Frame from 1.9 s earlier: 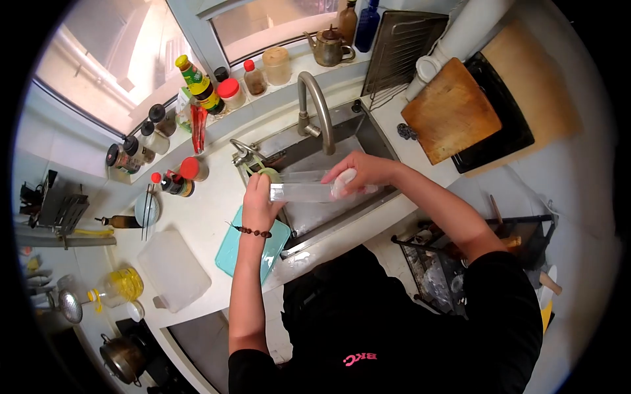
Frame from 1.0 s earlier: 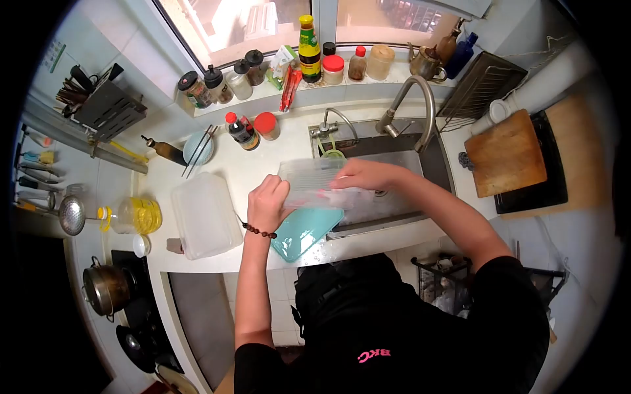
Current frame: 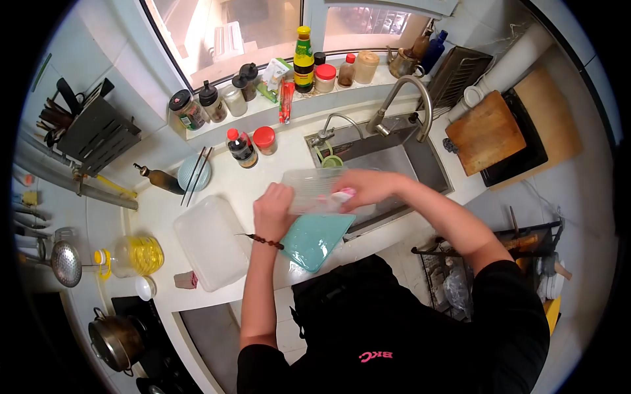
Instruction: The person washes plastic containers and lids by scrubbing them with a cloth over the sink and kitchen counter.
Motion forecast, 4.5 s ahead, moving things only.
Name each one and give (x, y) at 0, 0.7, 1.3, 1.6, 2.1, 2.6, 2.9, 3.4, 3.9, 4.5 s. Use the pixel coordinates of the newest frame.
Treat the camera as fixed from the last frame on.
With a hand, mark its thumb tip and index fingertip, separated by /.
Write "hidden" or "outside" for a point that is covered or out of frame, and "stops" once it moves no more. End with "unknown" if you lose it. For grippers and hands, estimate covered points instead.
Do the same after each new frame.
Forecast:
clear ribbed plastic container: (325, 192) (310, 193) (316, 198) (321, 199) (320, 174) (363, 158) (381, 173) (404, 168) (409, 170) (402, 158)
pink and white cloth: (342, 197) (325, 208) (379, 178) (370, 195) (371, 176) (396, 159) (414, 131) (415, 149) (418, 151) (413, 174)
left hand: (303, 204)/(289, 199) (308, 216)/(291, 220) (318, 233)/(309, 240) (346, 258)/(326, 222) (333, 238)/(303, 185) (366, 230)/(349, 183) (353, 217)/(312, 191) (384, 187)/(386, 176) (393, 191)/(392, 186) (401, 206)/(387, 194)
right hand: (344, 210)/(339, 201) (348, 225)/(335, 211) (377, 171)/(375, 161) (370, 199)/(360, 189) (368, 182)/(366, 165) (391, 160)/(387, 143) (414, 143)/(413, 133) (414, 173)/(408, 160) (418, 166)/(412, 155) (411, 172)/(412, 173)

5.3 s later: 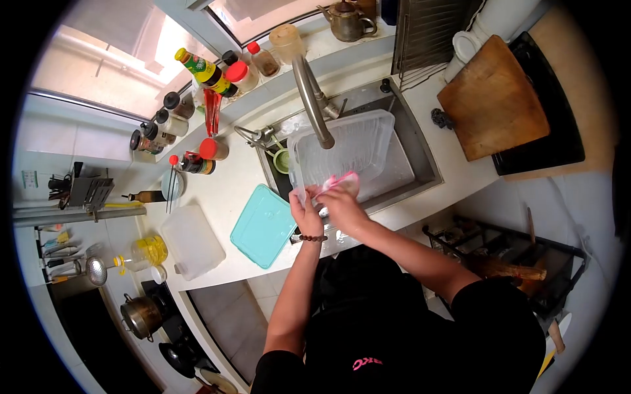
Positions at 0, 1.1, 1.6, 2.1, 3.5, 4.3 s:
clear ribbed plastic container: (340, 156) (319, 147) (313, 156) (309, 169) (326, 179) (328, 186)
pink and white cloth: (341, 184) (345, 174) (354, 179) (352, 204) (343, 167) (318, 158)
left hand: (306, 189)/(305, 185) (290, 187)/(297, 185) (279, 192)/(284, 191) (298, 173)/(291, 169) (312, 199)/(308, 199) (317, 205)/(313, 193)
right hand: (329, 205)/(321, 199) (341, 190)/(332, 185) (357, 187)/(346, 173) (356, 199)/(351, 193) (337, 183)/(332, 159) (323, 162)/(313, 153)

